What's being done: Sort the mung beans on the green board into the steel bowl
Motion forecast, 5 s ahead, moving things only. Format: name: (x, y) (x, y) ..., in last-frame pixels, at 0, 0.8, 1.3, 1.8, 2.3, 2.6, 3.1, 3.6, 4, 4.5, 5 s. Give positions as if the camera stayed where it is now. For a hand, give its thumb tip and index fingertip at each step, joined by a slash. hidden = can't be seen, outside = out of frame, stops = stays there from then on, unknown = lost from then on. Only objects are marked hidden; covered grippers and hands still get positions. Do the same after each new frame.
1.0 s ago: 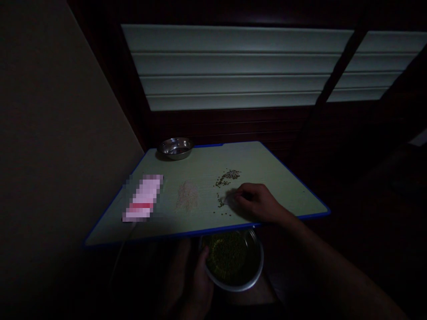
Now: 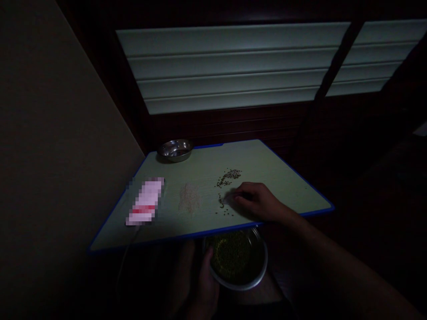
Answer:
small clear plastic scraper: (230, 196) (227, 199) (224, 198) (217, 204) (221, 213) (226, 207) (226, 216) (230, 210) (229, 200) (230, 194) (228, 194)
loose mung beans: (227, 187) (227, 187) (226, 187) (227, 183) stops
left hand: (209, 246)/(197, 231) (209, 245)/(200, 231) (209, 246)/(196, 230) (202, 245)/(194, 232) (205, 246)/(207, 235) stops
right hand: (236, 199)/(233, 200) (233, 202)/(229, 203) (232, 200)/(228, 198) (224, 203)/(217, 198) (225, 209)/(216, 204) (234, 207)/(227, 202) (235, 216)/(230, 212) (240, 209)/(238, 206) (238, 203)/(236, 200) (239, 196)/(235, 193) (238, 195)/(234, 193)

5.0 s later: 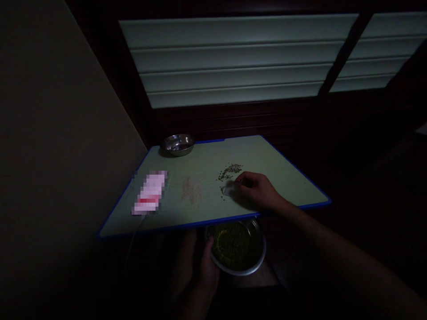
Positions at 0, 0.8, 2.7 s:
small clear plastic scraper: (230, 188) (226, 191) (225, 210)
right hand: (239, 188)/(235, 186) (236, 190)/(232, 188) (233, 210)/(231, 207)

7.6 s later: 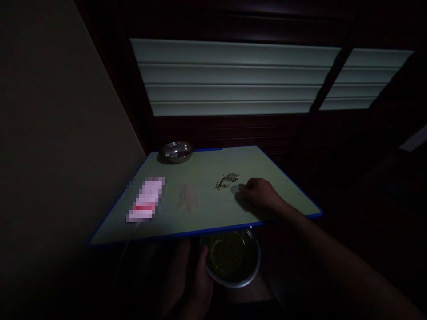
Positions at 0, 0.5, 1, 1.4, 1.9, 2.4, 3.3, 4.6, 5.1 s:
small clear plastic scraper: (237, 188) (212, 193) (203, 192) (220, 177) (221, 175) (213, 179) (222, 185) (229, 188) (223, 191)
loose mung beans: (228, 180) (228, 180) (228, 180) (228, 180) (218, 184) (215, 185) (224, 188) stops
left hand: (204, 243)/(198, 231) (203, 250)/(193, 235) (198, 244)/(200, 235) (191, 252)/(193, 241) unknown
right hand: (244, 193)/(244, 193) (217, 195)/(218, 200) (206, 194)/(207, 200) (225, 180)/(225, 183) (227, 176)/(226, 177) (220, 180)/(218, 180) (235, 183)/(233, 184) (236, 188)/(235, 191) (228, 192)/(223, 193)

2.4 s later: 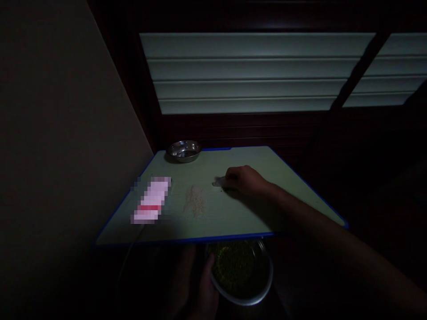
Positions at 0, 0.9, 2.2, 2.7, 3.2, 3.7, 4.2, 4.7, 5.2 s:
small clear plastic scraper: (221, 181) (230, 188) (239, 192) (231, 195) (234, 195) stops
loose mung beans: (223, 188) (234, 193) (235, 195) stops
right hand: (228, 182)/(226, 182) (245, 186)/(242, 187) (246, 192)/(245, 195) (237, 196)/(232, 197) (242, 194)/(239, 198) (243, 195)/(241, 200) (241, 195)/(239, 199) stops

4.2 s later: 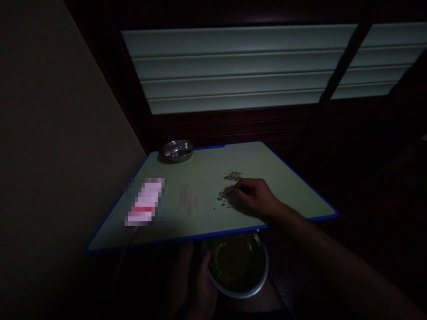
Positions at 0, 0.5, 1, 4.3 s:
small clear plastic scraper: (230, 191) (230, 192) (229, 191) (216, 222)
loose mung beans: (226, 193) (226, 193) (226, 193) (233, 185)
left hand: (207, 247)/(194, 231) (207, 248)/(194, 231) (206, 249)/(193, 233) (197, 251)/(202, 241)
right hand: (235, 190)/(233, 195) (235, 191)/(233, 195) (234, 191)/(232, 194) (227, 219)/(226, 222)

